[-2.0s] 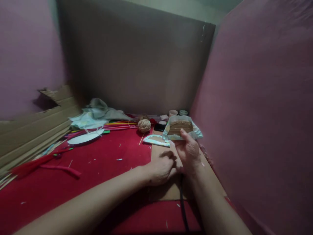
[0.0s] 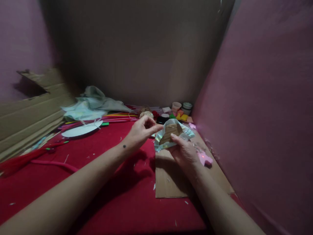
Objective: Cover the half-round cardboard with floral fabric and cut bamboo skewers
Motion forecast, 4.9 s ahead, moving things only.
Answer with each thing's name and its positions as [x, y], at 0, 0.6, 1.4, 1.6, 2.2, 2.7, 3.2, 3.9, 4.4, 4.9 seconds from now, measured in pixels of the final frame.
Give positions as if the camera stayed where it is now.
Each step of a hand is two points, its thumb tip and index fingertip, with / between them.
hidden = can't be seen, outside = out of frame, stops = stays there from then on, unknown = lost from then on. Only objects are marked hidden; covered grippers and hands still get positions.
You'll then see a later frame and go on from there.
half-round cardboard with floral fabric: [171, 133] [166, 138] [168, 138] [168, 138] [164, 142] [169, 139] [166, 141] [165, 144] [162, 146] [166, 146]
left hand: [164, 127]/[156, 127] [158, 128]/[161, 131] [162, 129]/[158, 125] [163, 131]/[160, 128] [160, 128]/[162, 131] [166, 141]/[168, 135] [159, 126]/[160, 127] [168, 135]/[163, 131] [163, 135]/[162, 139] [170, 148]/[165, 149]
right hand: [171, 134]/[171, 127] [164, 139]/[165, 130] [167, 139]/[167, 128] [169, 139]/[168, 128] [162, 143]/[162, 134] [165, 142]/[164, 127] [167, 141]/[167, 123] [165, 144]/[165, 130] [160, 152]/[160, 138] [161, 150]/[162, 138]

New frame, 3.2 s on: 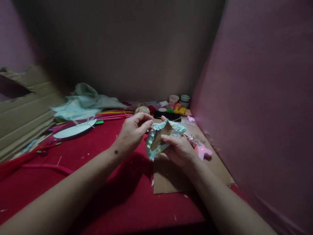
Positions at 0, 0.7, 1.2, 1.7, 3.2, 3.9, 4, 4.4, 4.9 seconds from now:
half-round cardboard with floral fabric: [162, 136] [161, 139] [157, 141] [163, 141] [158, 146] [158, 145] [158, 147] [162, 139] [161, 138]
left hand: [154, 121]/[155, 122] [163, 130]/[159, 125] [158, 130]/[158, 134] [166, 143]/[162, 144] [157, 139]/[164, 135] [166, 138]/[164, 142] [165, 136]/[164, 141] [159, 130]/[164, 130] [158, 131]/[160, 133]
right hand: [163, 137]/[163, 117] [161, 140]/[161, 124] [155, 148]/[155, 133] [157, 145]/[157, 133] [160, 145]/[159, 122] [158, 146]/[159, 121] [158, 145]/[159, 121] [164, 134]/[168, 117] [159, 142]/[159, 123]

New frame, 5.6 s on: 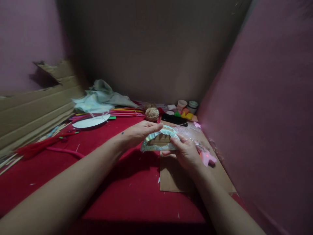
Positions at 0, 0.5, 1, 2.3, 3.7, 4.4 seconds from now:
half-round cardboard with floral fabric: [160, 140] [162, 147] [162, 144] [167, 152] [167, 146] [169, 143]
left hand: [166, 129]/[165, 136] [168, 139]/[165, 144] [167, 134]/[163, 140] [171, 141]/[169, 143] [167, 135]/[163, 137] [156, 133]/[163, 131]
right hand: [170, 137]/[164, 132] [169, 140]/[161, 138] [167, 143]/[163, 135] [165, 144]/[157, 149] [169, 139]/[161, 135] [172, 137]/[165, 134]

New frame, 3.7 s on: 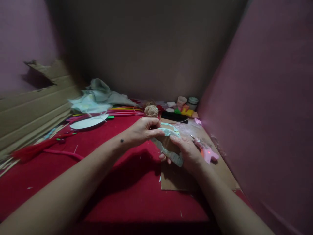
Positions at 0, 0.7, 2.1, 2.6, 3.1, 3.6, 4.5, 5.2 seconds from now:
half-round cardboard with floral fabric: [168, 144] [169, 141] [171, 140] [171, 139] [167, 142] [131, 144] [124, 147] [124, 147]
left hand: [167, 133]/[163, 135] [155, 131]/[163, 129] [158, 131]/[159, 126] [151, 112]/[148, 120] [159, 124]/[155, 132] [123, 132]/[120, 134] [163, 147]/[164, 152] [161, 147]/[167, 143]
right hand: [169, 137]/[161, 133] [172, 135]/[165, 132] [175, 135]/[169, 132] [175, 133]/[168, 131] [173, 132]/[162, 131] [176, 132]/[170, 130] [167, 144]/[163, 143] [166, 142]/[166, 143]

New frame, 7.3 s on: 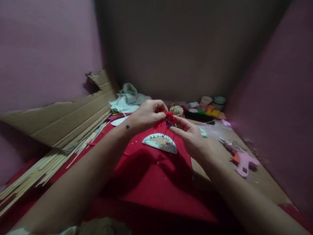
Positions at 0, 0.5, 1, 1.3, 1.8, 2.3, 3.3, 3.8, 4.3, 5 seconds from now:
red string bundle with green tips: [168, 117] [171, 123] [174, 125] [168, 115] [172, 126] [171, 124] [166, 120] [89, 214] hidden hidden
small bunch of purple beads: [169, 123] [171, 129] [173, 132] [176, 138] hidden hidden [184, 142] [182, 143] hidden hidden
left hand: [166, 116]/[168, 117] [167, 122]/[169, 121] [176, 128]/[176, 129] [173, 120]/[169, 122] [174, 123]/[168, 126] [174, 123]/[169, 125] [161, 127]/[168, 117] [120, 169]/[115, 182] unknown
right hand: [170, 127]/[168, 118] [174, 132]/[175, 131] [175, 132]/[174, 131] [177, 135]/[176, 133] [178, 130]/[179, 130] [176, 132]/[179, 133] [177, 137]/[177, 134] [177, 138]/[177, 134] [175, 137]/[177, 135] [172, 138]/[173, 136]

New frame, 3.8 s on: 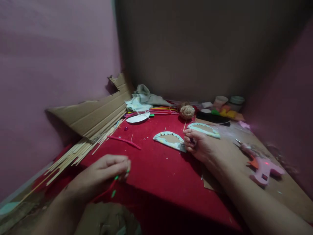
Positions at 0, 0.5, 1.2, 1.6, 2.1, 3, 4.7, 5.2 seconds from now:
pink hot glue gun: [263, 166] [263, 166] [263, 166] [263, 166] [263, 166] [263, 166] [263, 166] [261, 159]
small bunch of purple beads: [192, 141] hidden hidden hidden [181, 148] [177, 150] hidden hidden
single purple bead: [126, 129] [126, 129] [126, 129] [128, 129] [141, 136] [177, 154] hidden hidden
right hand: [187, 135]/[187, 133] [185, 135]/[187, 133] [181, 135]/[183, 134] [179, 137]/[179, 136] [176, 143]/[177, 145] [174, 141]/[174, 142] [227, 85]/[228, 84] [267, 102]/[263, 106]

